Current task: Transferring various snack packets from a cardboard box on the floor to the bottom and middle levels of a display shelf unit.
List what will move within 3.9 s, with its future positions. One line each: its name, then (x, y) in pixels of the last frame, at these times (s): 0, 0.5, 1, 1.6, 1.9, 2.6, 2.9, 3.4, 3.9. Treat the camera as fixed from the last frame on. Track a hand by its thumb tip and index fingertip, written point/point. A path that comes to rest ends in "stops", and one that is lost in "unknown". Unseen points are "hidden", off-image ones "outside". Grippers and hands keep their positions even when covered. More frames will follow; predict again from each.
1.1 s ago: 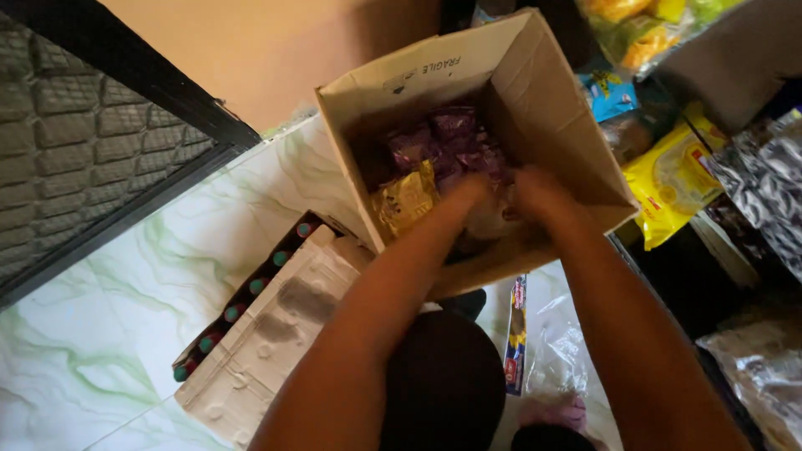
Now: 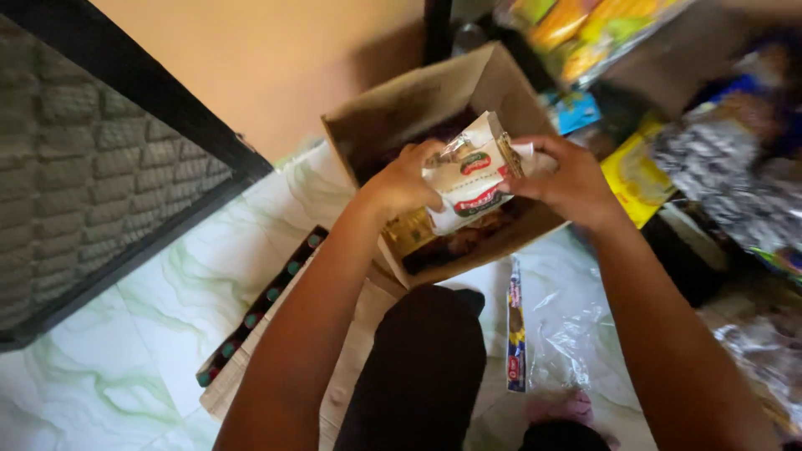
white Rebisco crackers pack: (472, 175) (750, 324) outside outside outside outside hidden hidden hidden
left hand: (440, 212)/(445, 151) (659, 377)/(662, 216) outside outside outside outside unknown
right hand: (506, 192)/(516, 147) (782, 369)/outside outside outside outside outside unknown

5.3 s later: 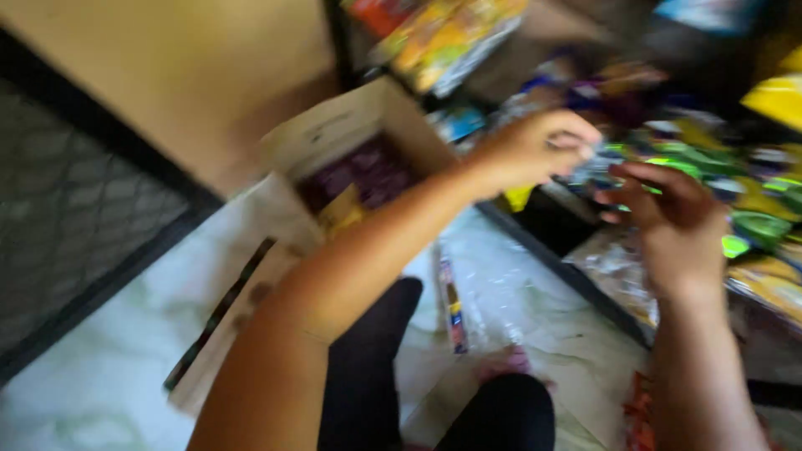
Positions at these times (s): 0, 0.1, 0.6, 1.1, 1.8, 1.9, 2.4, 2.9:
golden yellow snack pack: (342, 210) (342, 210) (357, 227) (364, 245) (425, 151) (464, 163) (613, 294) (628, 302)
left hand: (587, 155)/(595, 143) (491, 138)/(498, 131) (356, 198)/(356, 196) (352, 218)/(350, 211) (404, 129)/(405, 131) (438, 129)/(441, 133) (581, 303)/(592, 263) (600, 301)/(606, 262)
right hand: (628, 188)/(623, 175) (528, 179)/(523, 170) (369, 206)/(372, 199) (379, 237)/(370, 235) (434, 184)/(453, 137) (483, 190)/(510, 149) (648, 282)/(650, 261) (677, 279)/(674, 267)

